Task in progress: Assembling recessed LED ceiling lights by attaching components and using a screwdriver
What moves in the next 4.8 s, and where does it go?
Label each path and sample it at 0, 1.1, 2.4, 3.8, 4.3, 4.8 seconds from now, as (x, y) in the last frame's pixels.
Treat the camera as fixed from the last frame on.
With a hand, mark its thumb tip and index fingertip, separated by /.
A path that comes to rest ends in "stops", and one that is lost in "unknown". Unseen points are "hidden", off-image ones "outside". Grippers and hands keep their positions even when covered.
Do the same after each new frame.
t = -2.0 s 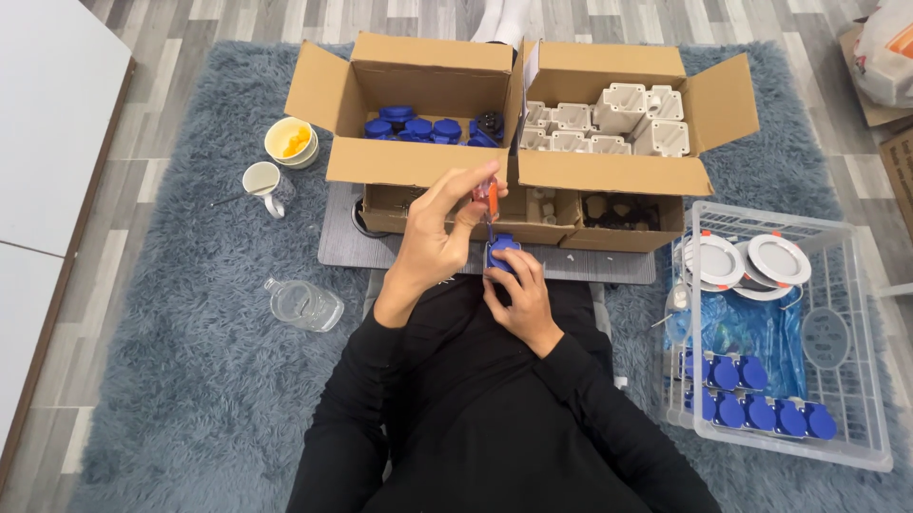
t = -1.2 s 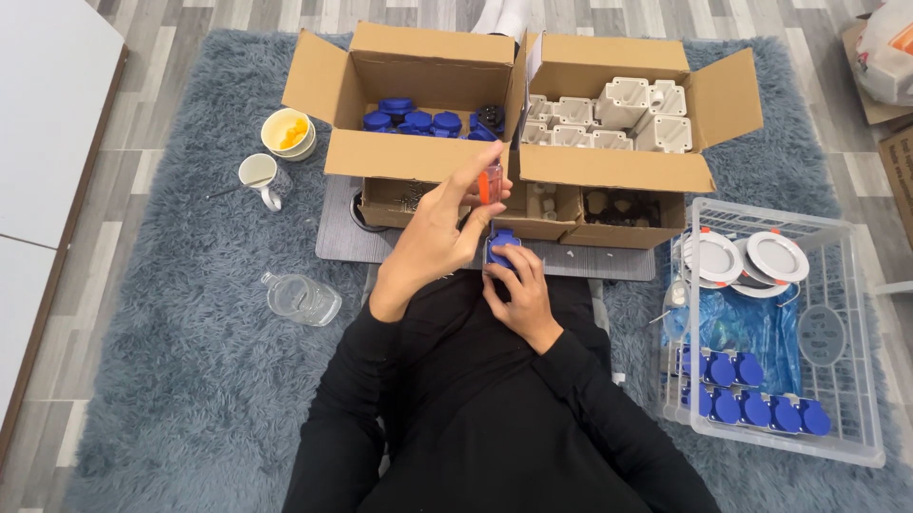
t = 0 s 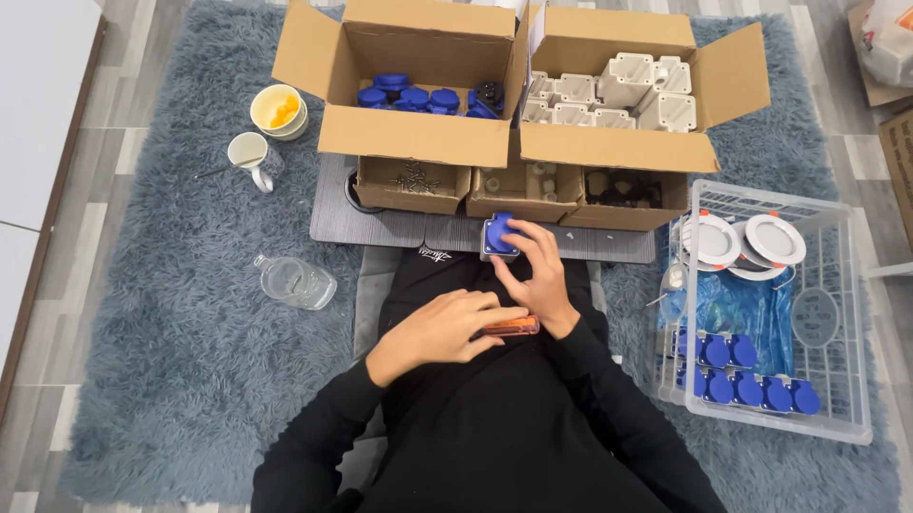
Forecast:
orange-handled screwdriver: (505, 328) (511, 330) (514, 316) (561, 326) stops
white socket box with blue cap: (499, 237) (501, 235) (511, 233) (490, 281) stops
left hand: (500, 341)/(519, 314) (510, 345)/(525, 321) (497, 342)/(509, 336) (484, 301)/(487, 259) (488, 295)/(490, 257) (477, 285)/(487, 254)
right hand: (492, 255)/(502, 235) (488, 253)/(515, 221) (495, 253)/(531, 205) (497, 305)/(503, 253) stops

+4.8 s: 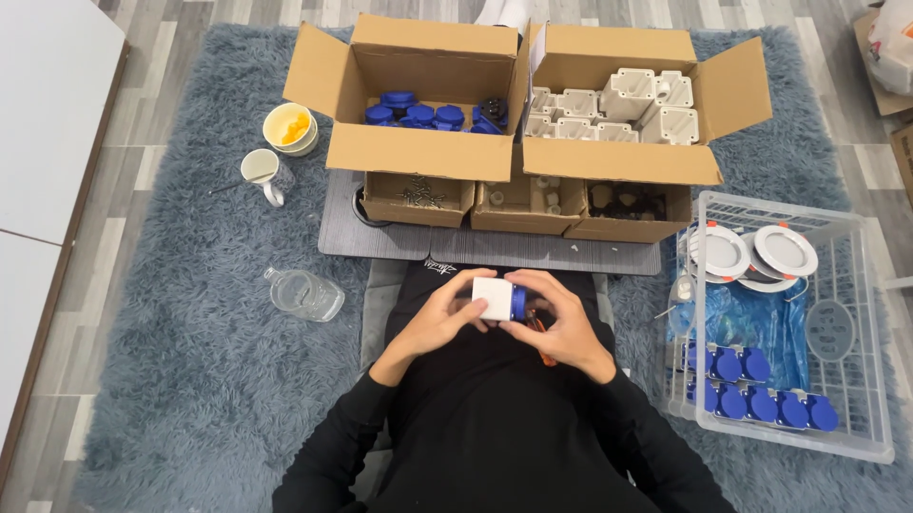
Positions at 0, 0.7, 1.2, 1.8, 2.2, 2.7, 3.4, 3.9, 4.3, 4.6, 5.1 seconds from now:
white socket box with blue cap: (498, 299) (501, 300) (504, 302) (508, 303) (508, 299) (507, 297) (507, 300) (512, 299) (516, 297) (519, 292) (560, 295)
left hand: (484, 302)/(493, 272) (493, 319)/(489, 269) (484, 304)/(495, 271) (498, 326)/(497, 271) (502, 326)/(499, 276) (504, 327)/(503, 280) (501, 323)/(501, 278) (507, 331)/(501, 274) (510, 326)/(511, 282) (502, 312)/(505, 272) (539, 325)/(549, 284)
right hand: (504, 324)/(509, 276) (504, 332)/(512, 270) (508, 326)/(512, 287) (511, 324)/(515, 281) (524, 309)/(520, 276) (520, 318)/(519, 270) (515, 316)/(517, 281) (522, 315)/(524, 278) (532, 309)/(528, 275) (526, 308)/(529, 273) (572, 303)/(572, 264)

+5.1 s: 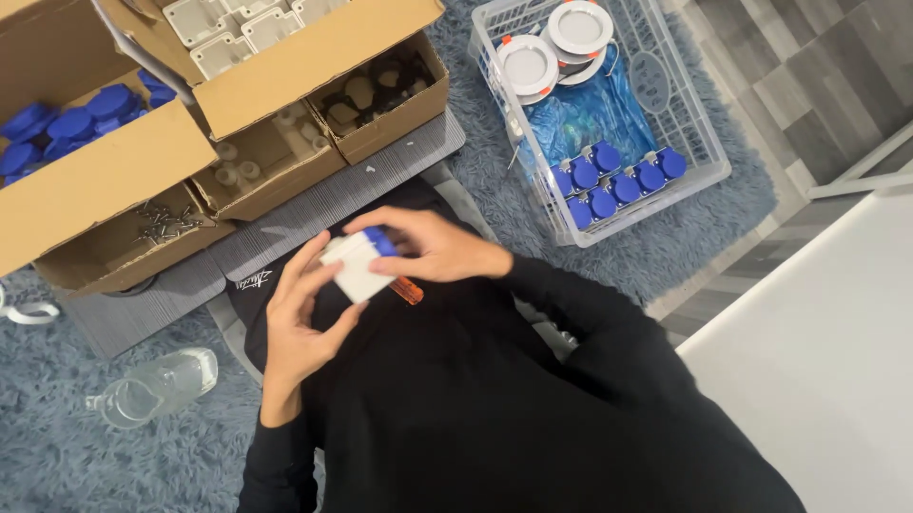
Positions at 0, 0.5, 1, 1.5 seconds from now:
white socket box with blue cap: (361, 262) (618, 67) (624, 128) (612, 145)
left hand: (367, 301)/(340, 261) (351, 289)/(339, 253) (345, 304)/(341, 275) (256, 306)/(238, 269)
right hand: (374, 265)/(350, 222) (625, 81)/(633, 33) (616, 138)/(612, 115) (592, 144)/(612, 134)

